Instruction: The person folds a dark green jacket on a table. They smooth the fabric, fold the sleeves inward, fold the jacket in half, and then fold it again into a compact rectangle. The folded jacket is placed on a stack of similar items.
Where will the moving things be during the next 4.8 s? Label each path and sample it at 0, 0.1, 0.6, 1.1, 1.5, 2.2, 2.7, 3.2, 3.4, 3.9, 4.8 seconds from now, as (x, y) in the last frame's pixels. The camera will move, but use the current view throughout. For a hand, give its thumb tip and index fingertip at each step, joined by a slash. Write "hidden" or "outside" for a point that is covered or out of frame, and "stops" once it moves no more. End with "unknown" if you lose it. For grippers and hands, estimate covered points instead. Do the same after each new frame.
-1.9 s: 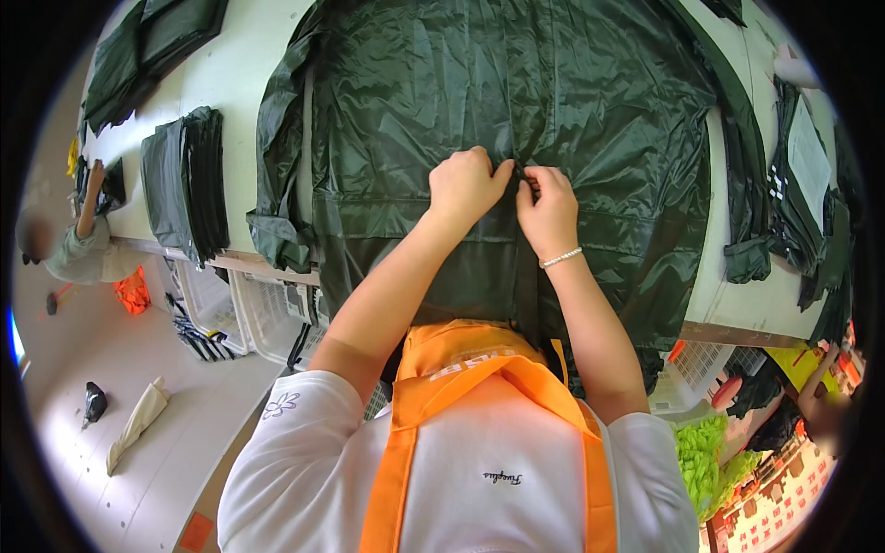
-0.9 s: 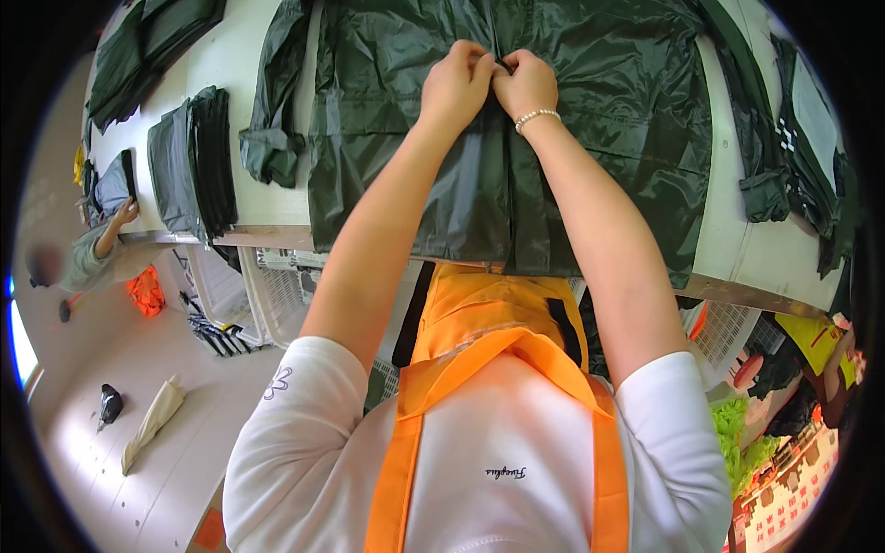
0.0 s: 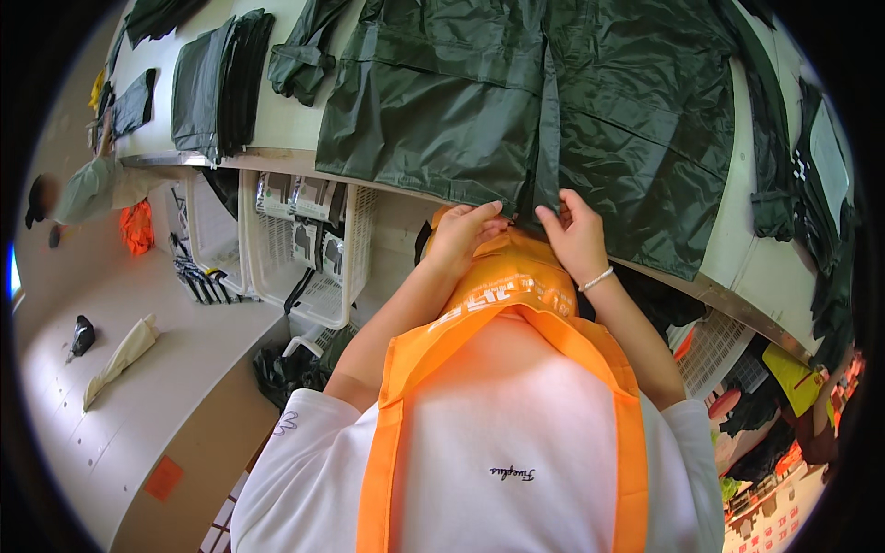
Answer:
dark green jacket: (539, 83) (537, 83) (542, 87) (544, 96) (542, 99) (541, 89) (564, 70) (549, 98) (545, 105) (552, 99) (533, 103)
small thread snips: hidden hidden hidden hidden hidden hidden hidden (787, 237) (751, 236) (577, 228) (561, 241)
left hand: (494, 203)/(497, 209) (496, 203)/(501, 204) (529, 223)/(514, 218) (514, 211)/(505, 218) (502, 231)/(498, 229) (487, 198)/(493, 215) (476, 199)/(474, 215) (510, 199)/(498, 216) (522, 219)/(507, 230) (539, 208)/(534, 217) (525, 234)/(527, 241)
right hand: (541, 209)/(554, 204) (533, 214)/(540, 198) (559, 205)/(557, 197) (560, 207)/(557, 199) (556, 208)/(555, 199) (505, 206)/(507, 202) (772, 179)/(776, 174) (782, 234)/(781, 234) (740, 240)/(737, 235) (577, 236)/(581, 229) (559, 250)/(571, 239)

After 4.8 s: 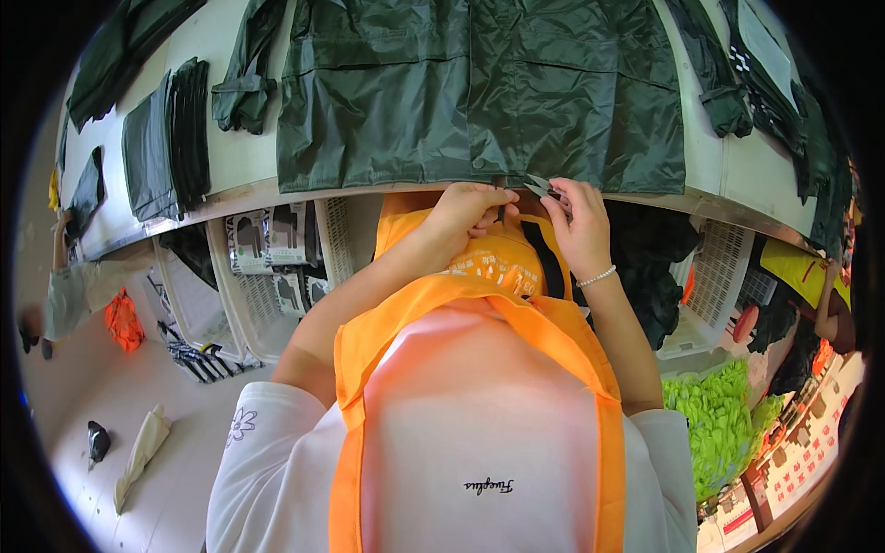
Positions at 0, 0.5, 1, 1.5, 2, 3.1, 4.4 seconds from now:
dark green jacket: (477, 66) (478, 79) (483, 82) (478, 84) (478, 88) (499, 53) (493, 47)
small thread snips: (546, 191) (525, 189) (525, 186) (520, 184) (533, 179) (568, 128) (550, 116)
left hand: (509, 194)/(513, 201) (502, 198)/(508, 202) (504, 201)/(510, 205) (502, 207)/(507, 212) (464, 222)/(467, 227) (516, 122)/(511, 116) (414, 225)/(412, 235)
right hand: (548, 200)/(556, 184) (530, 197)/(535, 182) (526, 195)/(529, 181) (524, 191)/(528, 179) (522, 189)/(529, 169) (566, 130)/(574, 128) (540, 119)/(557, 125)

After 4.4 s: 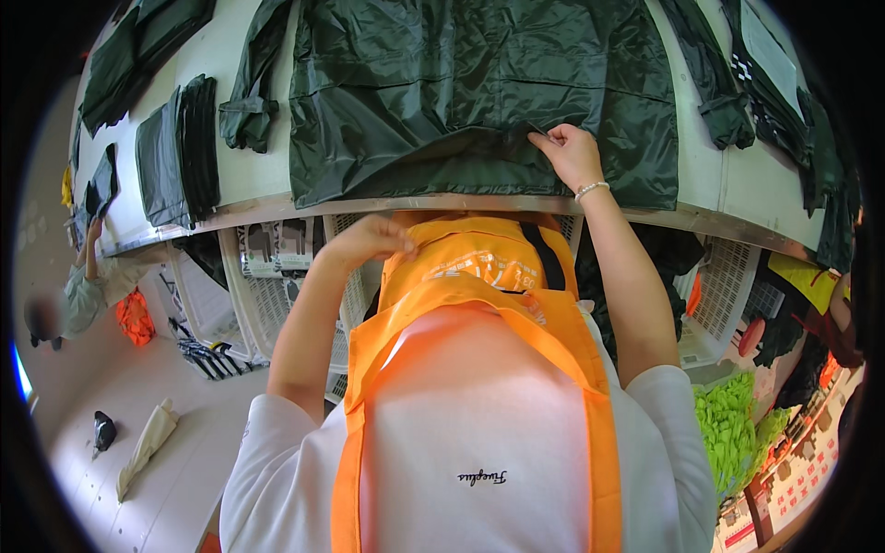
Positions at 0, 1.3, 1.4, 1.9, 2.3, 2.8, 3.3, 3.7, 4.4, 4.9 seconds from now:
small thread snips: (541, 133) (542, 119) (531, 113) (540, 124) (543, 129) (541, 125) (516, 145) (572, 118) (525, 129) (519, 128)
left hand: (406, 243)/(404, 251) (478, 120)/(478, 122) (464, 108)/(471, 112) (420, 168)/(422, 167) (410, 213)/(394, 205) (506, 123)/(502, 123) (500, 114)/(502, 122) (503, 121)/(500, 128) (490, 111)/(497, 118) (487, 115)/(493, 119)
right hand: (529, 137)/(548, 142) (534, 123)/(554, 125) (522, 120)/(539, 118) (530, 137)/(540, 122) (534, 139)/(535, 134) (537, 133)/(540, 123) (530, 134)/(526, 126) (539, 110)/(537, 117) (525, 138)/(536, 126) (522, 138)/(530, 126)

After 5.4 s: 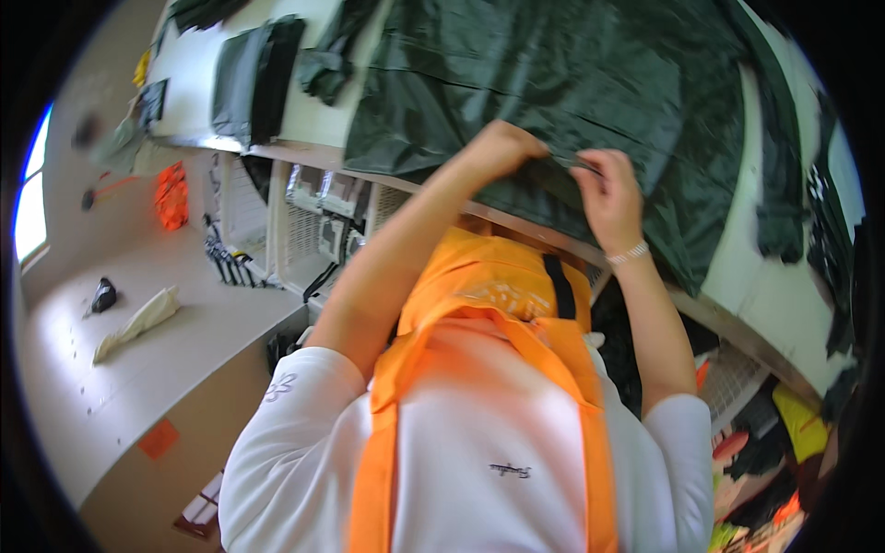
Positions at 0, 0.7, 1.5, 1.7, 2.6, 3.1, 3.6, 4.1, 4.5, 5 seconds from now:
dark green jacket: (560, 83) (519, 40) (396, 22) (400, 14) (408, 5) (410, 6) (408, 3) (410, 4) outside outside
small thread snips: (575, 163) (491, 172) (360, 32) (377, 24) (341, 48) (374, 21) (335, 38) (357, 30) (352, 34) (350, 34)
left hand: (541, 156)/(539, 162) (328, 64)/(327, 62) (333, 59)/(340, 48) (326, 45)/(338, 45) (334, 42)/(345, 45) (326, 37)/(338, 39) (328, 33)/(344, 35) (328, 35)/(340, 40) (317, 30)/(324, 32) (320, 32)/(328, 35)
right hand: (576, 172)/(589, 157) (473, 159)/(474, 155) (343, 38)/(351, 51) (357, 31)/(362, 44) (343, 48)/(324, 39) (353, 36)/(360, 32) (338, 47)/(337, 29) (357, 39)/(358, 24) stops

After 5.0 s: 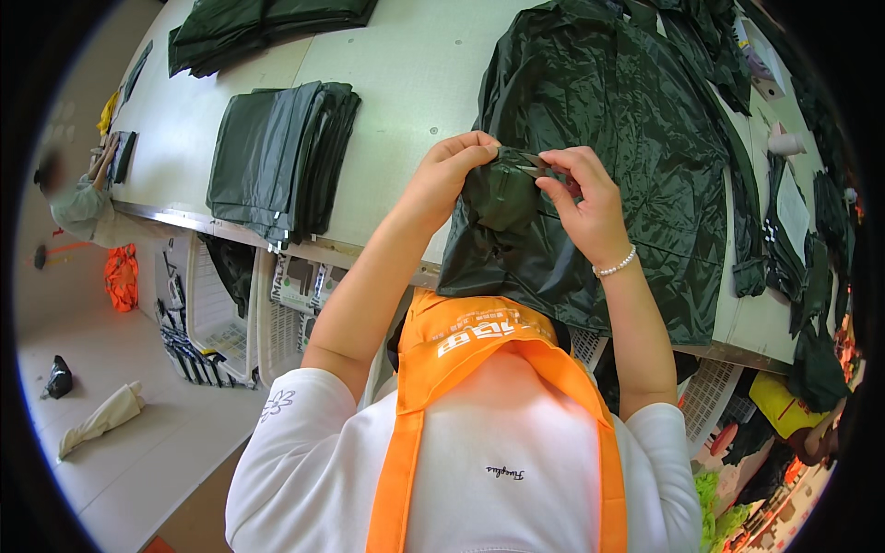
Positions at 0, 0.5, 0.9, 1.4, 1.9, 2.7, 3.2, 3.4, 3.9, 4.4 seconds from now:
dark green jacket: (606, 159) (605, 159) (605, 159) (606, 159) (606, 157) (598, 162) (603, 168) (606, 170) (595, 174) (597, 190)
small thread snips: (542, 169) (540, 169) (540, 173) (542, 178) (551, 199) (566, 237) (571, 267) (627, 267) (540, 247) (571, 286)
left hand: (489, 147)/(499, 154) (491, 148)/(499, 157) (490, 152)/(500, 159) (493, 160)/(498, 165) (546, 197)/(540, 163) (439, 168)/(430, 168) (472, 183)/(471, 175) (482, 206)/(483, 199) (497, 231)/(487, 219) (411, 265)/(427, 221)
right hand: (543, 181)/(548, 160) (539, 179)/(541, 163) (535, 183)/(537, 167) (536, 187)/(538, 170) (571, 149)/(584, 154) (532, 230)/(567, 231) (536, 267)/(564, 264) (600, 244)/(613, 243) (532, 254)/(545, 245) (558, 278)/(569, 273)

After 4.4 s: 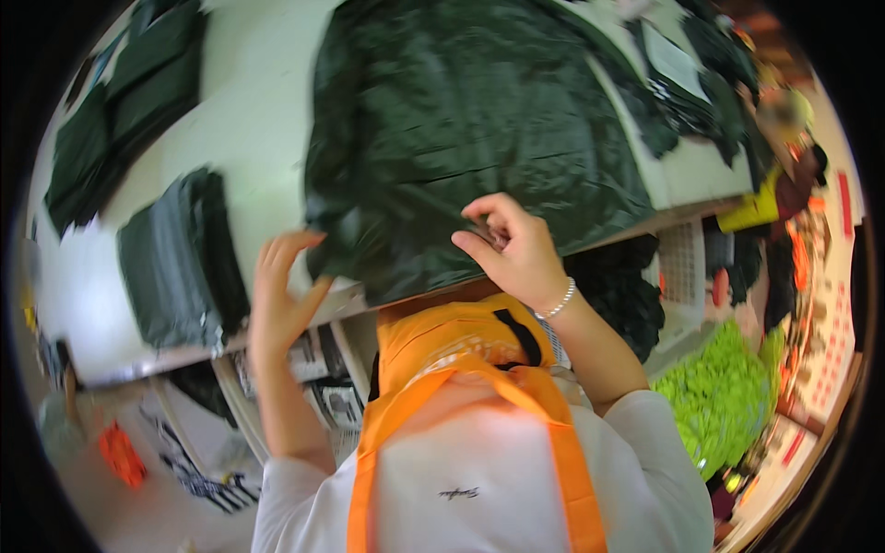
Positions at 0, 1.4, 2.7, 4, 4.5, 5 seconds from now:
dark green jacket: (463, 131) (577, 109) (600, 111) (597, 110) (591, 110) (589, 111)
small thread snips: (487, 232) (655, 143) (660, 130) (655, 142) (658, 127) (648, 144)
left hand: (330, 296)/(322, 247) (614, 140)/(584, 123) (646, 134)/(639, 133) (641, 126)/(635, 126) stops
right hand: (470, 232)/(479, 221) (648, 143)/(643, 143) (661, 132)/(657, 133) (648, 141)/(649, 138) (653, 132)/(650, 134) (641, 142)/(639, 141)

